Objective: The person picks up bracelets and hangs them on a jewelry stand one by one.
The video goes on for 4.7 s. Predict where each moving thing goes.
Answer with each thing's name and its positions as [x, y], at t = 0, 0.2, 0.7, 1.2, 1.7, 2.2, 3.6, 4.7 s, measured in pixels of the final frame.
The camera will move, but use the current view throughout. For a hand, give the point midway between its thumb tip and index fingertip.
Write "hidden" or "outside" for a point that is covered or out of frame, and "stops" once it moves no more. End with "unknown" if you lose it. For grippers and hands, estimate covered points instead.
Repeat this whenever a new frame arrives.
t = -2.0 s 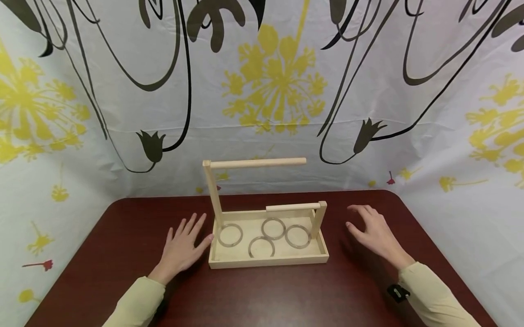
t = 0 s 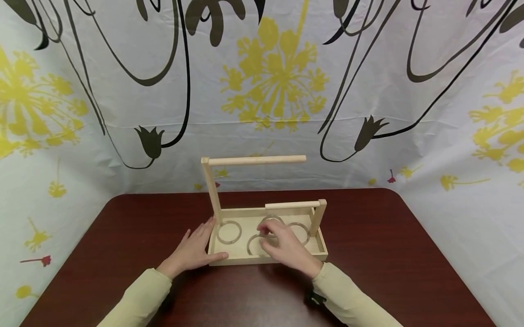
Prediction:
right hand: [264, 237] [257, 235] [241, 227] [230, 228] [226, 230] [227, 233] [227, 232] [221, 224]

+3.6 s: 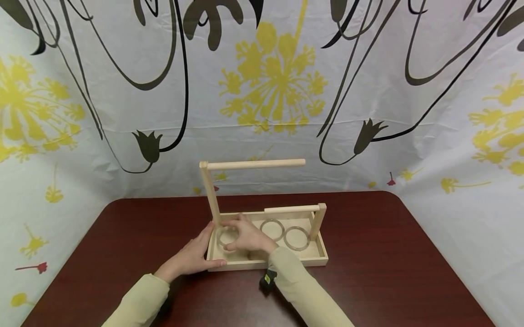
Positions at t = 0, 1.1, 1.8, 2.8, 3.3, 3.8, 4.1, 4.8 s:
translucent pale pink bangle: [228, 236] [223, 228] [222, 221] [245, 197] [263, 184] [284, 177] [292, 170] [298, 165]
right hand: [226, 236] [219, 228] [219, 221] [242, 195] [261, 185] [282, 174] [291, 169] [297, 163]

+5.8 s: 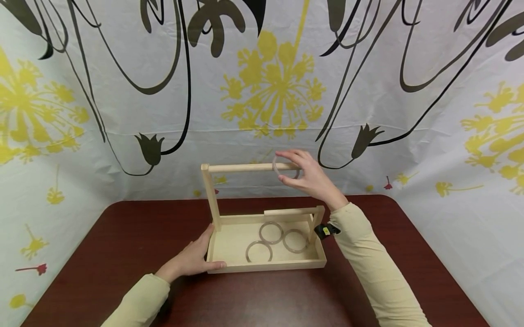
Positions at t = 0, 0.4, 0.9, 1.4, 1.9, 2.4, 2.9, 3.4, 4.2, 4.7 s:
translucent pale pink bangle: [286, 168] [281, 169] [270, 169] [257, 173] [242, 175] [235, 176] [231, 175] stops
right hand: [282, 166] [277, 168] [267, 168] [253, 171] [240, 174] [233, 176] [231, 175] [231, 174] [238, 176] [243, 185]

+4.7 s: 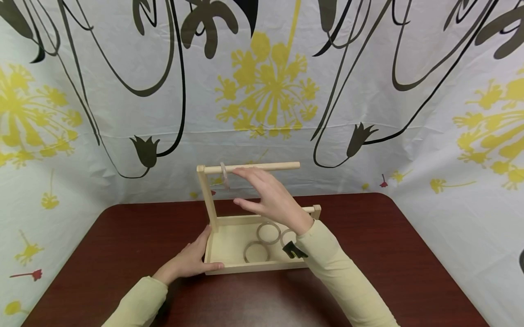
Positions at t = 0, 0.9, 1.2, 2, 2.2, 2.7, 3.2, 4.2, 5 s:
translucent pale pink bangle: [256, 253] [256, 253] [256, 253] [256, 253] [256, 253] [256, 253] [256, 253] [252, 252] [241, 248]
right hand: [238, 186] [246, 206] [248, 213] [254, 232] [255, 237] [260, 248] [264, 250] [256, 251] [243, 247]

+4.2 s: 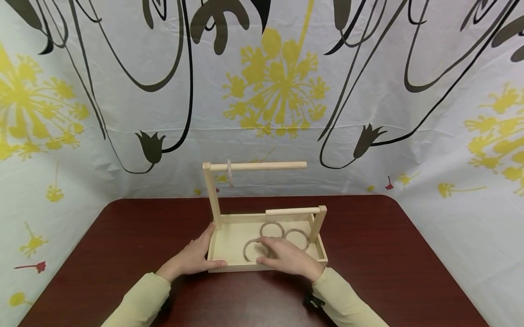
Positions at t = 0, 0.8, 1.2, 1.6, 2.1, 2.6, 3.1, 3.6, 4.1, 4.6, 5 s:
translucent pale pink bangle: [256, 252] [245, 247] [242, 245] [239, 244] [238, 244] [238, 244] [239, 244] [239, 241] stops
right hand: [260, 250] [247, 245] [243, 244] [240, 243] [241, 243] [241, 245] [240, 243] stops

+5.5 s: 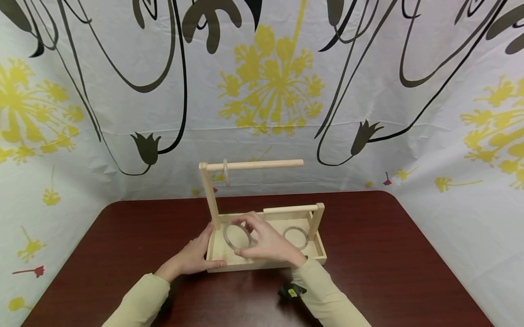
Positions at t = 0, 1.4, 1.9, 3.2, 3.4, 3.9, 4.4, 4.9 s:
translucent pale pink bangle: [237, 237] [267, 207] [289, 192] [293, 170] [290, 170] [282, 171] [279, 171] [270, 172]
right hand: [238, 237] [269, 207] [292, 190] [293, 167] [290, 168] [285, 170] [282, 170] [274, 171]

